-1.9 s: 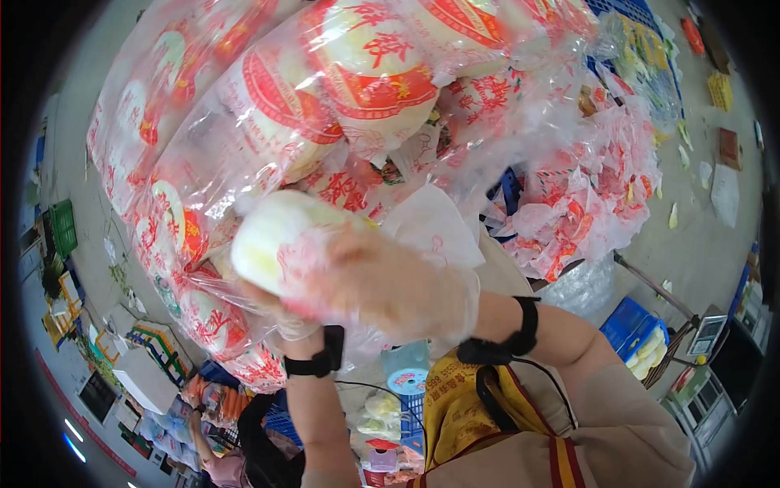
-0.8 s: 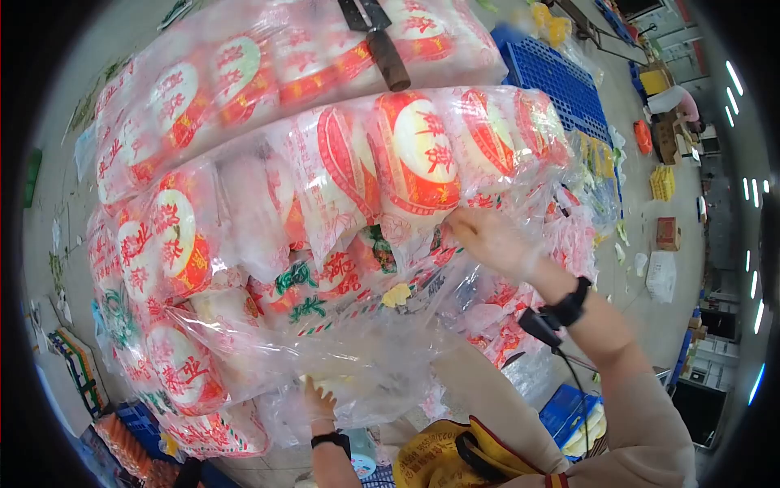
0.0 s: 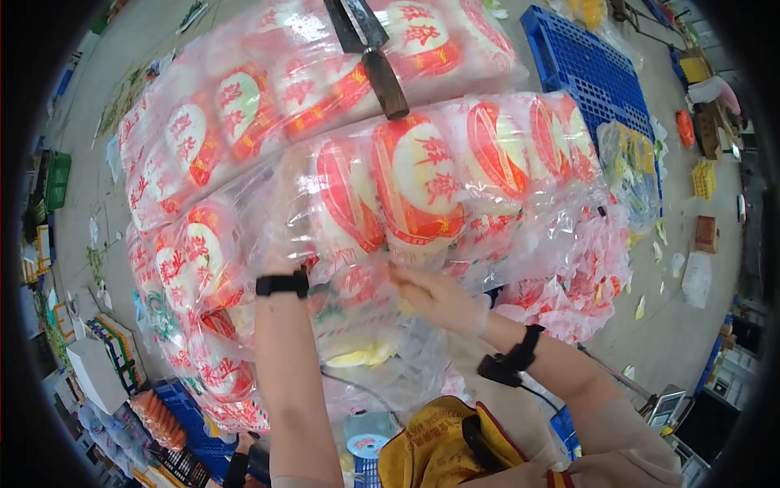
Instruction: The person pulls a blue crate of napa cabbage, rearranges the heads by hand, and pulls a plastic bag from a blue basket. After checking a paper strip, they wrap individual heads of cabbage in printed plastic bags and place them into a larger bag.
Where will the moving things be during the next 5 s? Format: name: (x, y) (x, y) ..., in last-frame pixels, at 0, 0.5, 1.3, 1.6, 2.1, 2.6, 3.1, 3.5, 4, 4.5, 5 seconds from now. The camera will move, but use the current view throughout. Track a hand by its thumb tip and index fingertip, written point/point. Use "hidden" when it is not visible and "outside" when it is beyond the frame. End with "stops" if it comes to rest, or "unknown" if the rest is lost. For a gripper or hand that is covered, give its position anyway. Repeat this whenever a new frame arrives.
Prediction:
pale napa cabbage head: (345, 201) (363, 307) (377, 373) (376, 371) (395, 376) (361, 366) (359, 365) (356, 368) (378, 352) (347, 289) (363, 315)
red printed cabbage wrapper: (345, 201) (363, 307) (377, 373) (376, 371) (395, 376) (366, 371) (360, 371) (355, 376) (363, 368) (343, 329) (393, 332)
left hand: (301, 174)/(293, 149) (316, 305)/(326, 287) (345, 369)/(375, 348) (351, 367)/(380, 343) (375, 375)/(398, 354) (326, 389)/(349, 346) (340, 367)/(353, 334) (342, 362)/(356, 332) (364, 367)/(380, 344) (344, 343)/(355, 325) (361, 339)/(335, 301)
right hand: (407, 298)/(396, 282) (392, 296)/(385, 272) (410, 354)/(395, 326) (397, 386)/(386, 356) (428, 376)/(429, 366) (413, 387)/(414, 375) (406, 382)/(407, 372) (383, 383)/(382, 372) (368, 431)/(374, 429) (369, 386)/(371, 381) (447, 333)/(444, 332)

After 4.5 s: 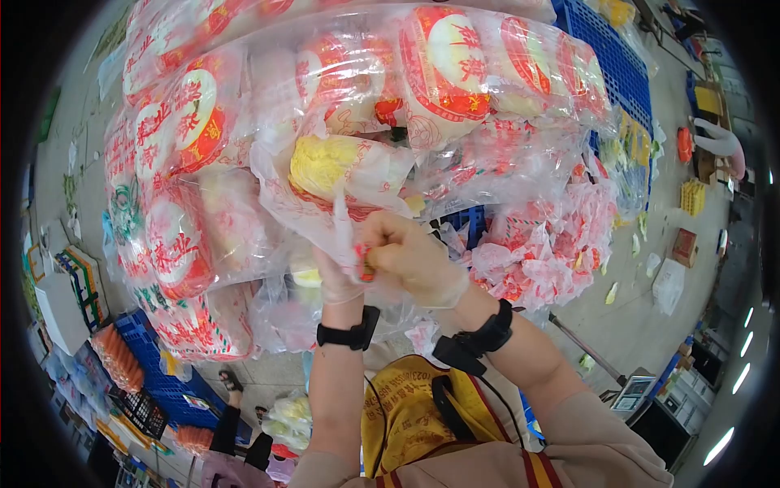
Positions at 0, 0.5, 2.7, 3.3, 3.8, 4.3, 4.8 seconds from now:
pale napa cabbage head: (341, 171) (361, 187) (421, 231) (316, 284) (314, 285) (368, 349) (323, 325)
red printed cabbage wrapper: (335, 201) (394, 215) (531, 290) (373, 295) (340, 312) (567, 278) (516, 326)
clear plastic bag: (311, 299) (311, 299) (311, 299) (311, 299) (311, 299) (311, 299) (334, 298)
wooden-handled knife: outside outside outside (227, 2) (173, 57) (173, 57) hidden
left hand: (327, 234)/(342, 216) (353, 220)/(333, 164) (318, 106)/(341, 63) (329, 45)/(377, 3) (239, 114)/(257, 94) (219, 126)/(230, 115) (295, 316)/(313, 306)
right hand: (363, 261)/(368, 253) (449, 231)/(445, 232) (561, 121)/(558, 84) (301, 19)/(295, 20) (328, 298)/(311, 276) (584, 279)/(586, 273) (381, 273)/(388, 256)

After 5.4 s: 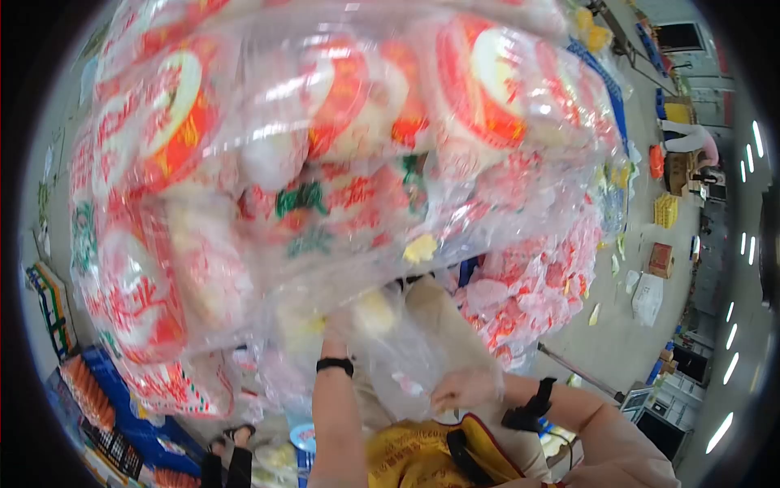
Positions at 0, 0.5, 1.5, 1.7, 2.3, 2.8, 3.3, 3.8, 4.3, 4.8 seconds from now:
pale napa cabbage head: (347, 104) (347, 104) (345, 133) (346, 152) (358, 209) (363, 239) (371, 234) (374, 237) (370, 239) (347, 250)
red printed cabbage wrapper: (347, 104) (347, 104) (345, 133) (346, 152) (358, 209) (363, 239) (371, 234) (374, 237) (366, 239) (349, 245)
clear plastic bag: (378, 348) (352, 342) (375, 359) stops
left hand: (357, 288)/(361, 288) (387, 403)/(375, 393) (378, 49)/(352, 44) (380, 72)/(345, 58) (400, 104)/(361, 82) (378, 230)/(325, 162) (362, 216)/(304, 160) (378, 272)/(403, 240) (382, 269)/(406, 229) (355, 244)/(302, 197)
right hand: (439, 407)/(433, 406) (453, 374)/(438, 365) (394, 136)/(372, 133) (411, 141)/(398, 149) (434, 188)/(420, 172) (417, 227)/(414, 206) (442, 252)/(441, 251) (523, 277)/(520, 261) (452, 266)/(451, 249) (403, 225)/(413, 177)

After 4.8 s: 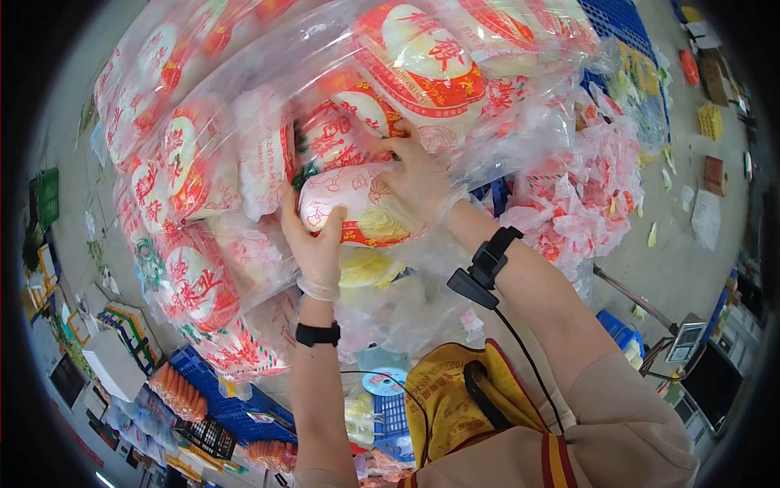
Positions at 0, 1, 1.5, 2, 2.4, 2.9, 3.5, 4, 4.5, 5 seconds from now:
pale napa cabbage head: (358, 207) (350, 218) (348, 206) (333, 187) (382, 259) (397, 314) (390, 271) hidden hidden hidden
pale napa cabbage head: (420, 67) (420, 67) (420, 67) (420, 67) (420, 67) (420, 67) (420, 67) (420, 67) (429, 103) (366, 209)
red printed cabbage wrapper: (358, 203) (374, 209) (478, 215) (599, 246) hidden hidden hidden hidden hidden hidden
red printed cabbage wrapper: (420, 67) (420, 67) (420, 67) (420, 67) (420, 67) (420, 67) (420, 67) (420, 67) (429, 103) (366, 209)
clear plastic bag: (390, 293) (390, 293) (390, 293) (390, 293) (390, 293) (390, 293) (380, 281) (402, 285) stops
left hand: (334, 207)/(288, 185) (323, 212)/(303, 193) (377, 211)/(309, 177) (307, 194)/(313, 172) (334, 250)/(382, 227) (372, 313)/(386, 306) (392, 268)/(374, 253) (379, 276)/(377, 263) (342, 71)/(359, 58) (321, 222)/(343, 204)
right hand: (373, 181)/(373, 140) (479, 131)/(444, 106) (649, 164)/(618, 130) (630, 272)/(630, 267) (439, 216)/(430, 179) (602, 233)/(614, 211) (440, 298)/(437, 295) (486, 192)/(480, 161) (502, 91)/(458, 88) (401, 162)/(395, 135)

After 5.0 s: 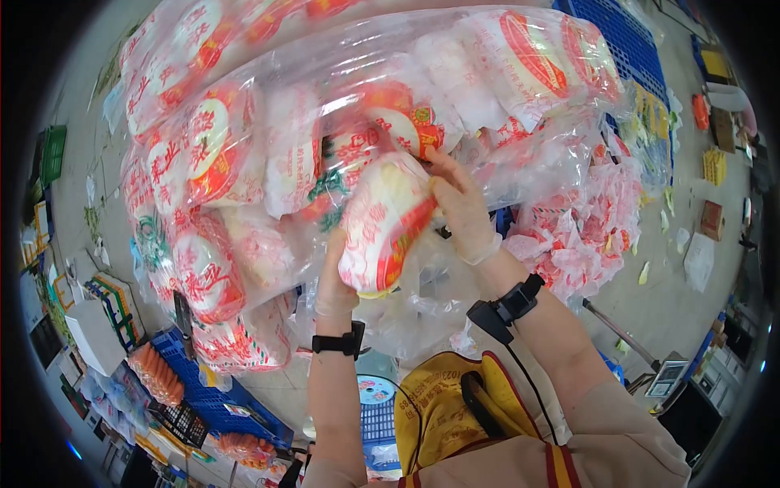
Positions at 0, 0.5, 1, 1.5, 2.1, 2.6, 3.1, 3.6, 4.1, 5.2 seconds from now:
pale napa cabbage head: (386, 223) (385, 216) (391, 219) (405, 246) (432, 246) (452, 270) (439, 241) (447, 243) (442, 293) (394, 300)
red printed cabbage wrapper: (386, 223) (385, 216) (391, 219) (403, 227) (440, 246) (454, 275) (515, 243) (490, 227) (532, 262) (471, 294)
clear plastic bag: (396, 305) (396, 305) (396, 305) (396, 305) (396, 305) (396, 305) (396, 305) (396, 305) (396, 305) (374, 296)
left hand: (343, 231)/(364, 215) (348, 230)/(363, 214) (360, 233)/(373, 217) (397, 239)/(378, 210) (442, 282)/(440, 282) (450, 291)/(426, 268) (429, 254)/(412, 235) (427, 221)/(421, 211) (430, 269)/(442, 266) (392, 289)/(400, 268)
right hand: (430, 184)/(425, 157) (426, 232)/(422, 207) (425, 232)/(423, 232) (397, 222)/(394, 212) (449, 259)/(449, 240) (450, 303)/(446, 278) (565, 254)/(569, 237) (479, 227)/(483, 211) (570, 256)/(566, 247) (468, 315)/(460, 301)

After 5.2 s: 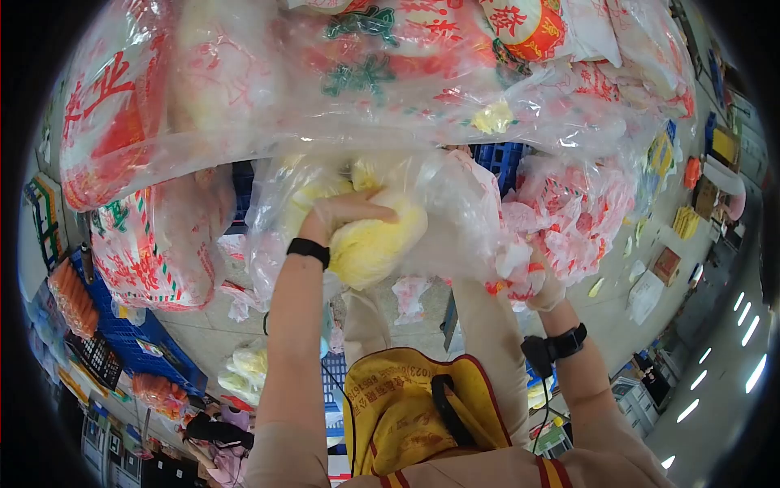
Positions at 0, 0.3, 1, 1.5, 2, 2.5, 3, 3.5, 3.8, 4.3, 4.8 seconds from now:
pale napa cabbage head: (378, 237) (398, 241) hidden hidden hidden hidden hidden hidden hidden hidden hidden
napa cabbage in red printed wrapper: (530, 24) (530, 24) (530, 24) (530, 24) (521, 6) (496, 12) (484, 23) (495, 17) (501, 15) (507, 16) (511, 15)
red printed cabbage wrapper: (506, 250) (502, 252) (537, 238) hidden hidden hidden hidden hidden hidden hidden hidden
clear plastic bag: (372, 220) (385, 219) (367, 234) (398, 242) (469, 201) stops
left hand: (391, 218)/(399, 194) (386, 202)/(389, 196) (332, 298)/(323, 297) (369, 248)/(356, 251) outside outside outside outside outside outside outside
right hand: (511, 278)/(499, 256) (512, 290)/(494, 260) (569, 251)/(557, 234) (645, 229)/(639, 222) (591, 27)/outside (561, 8)/outside (540, 2)/outside (539, 2)/outside (568, 34)/(557, 32) (549, 14)/(550, 14) (602, 61)/(607, 65)

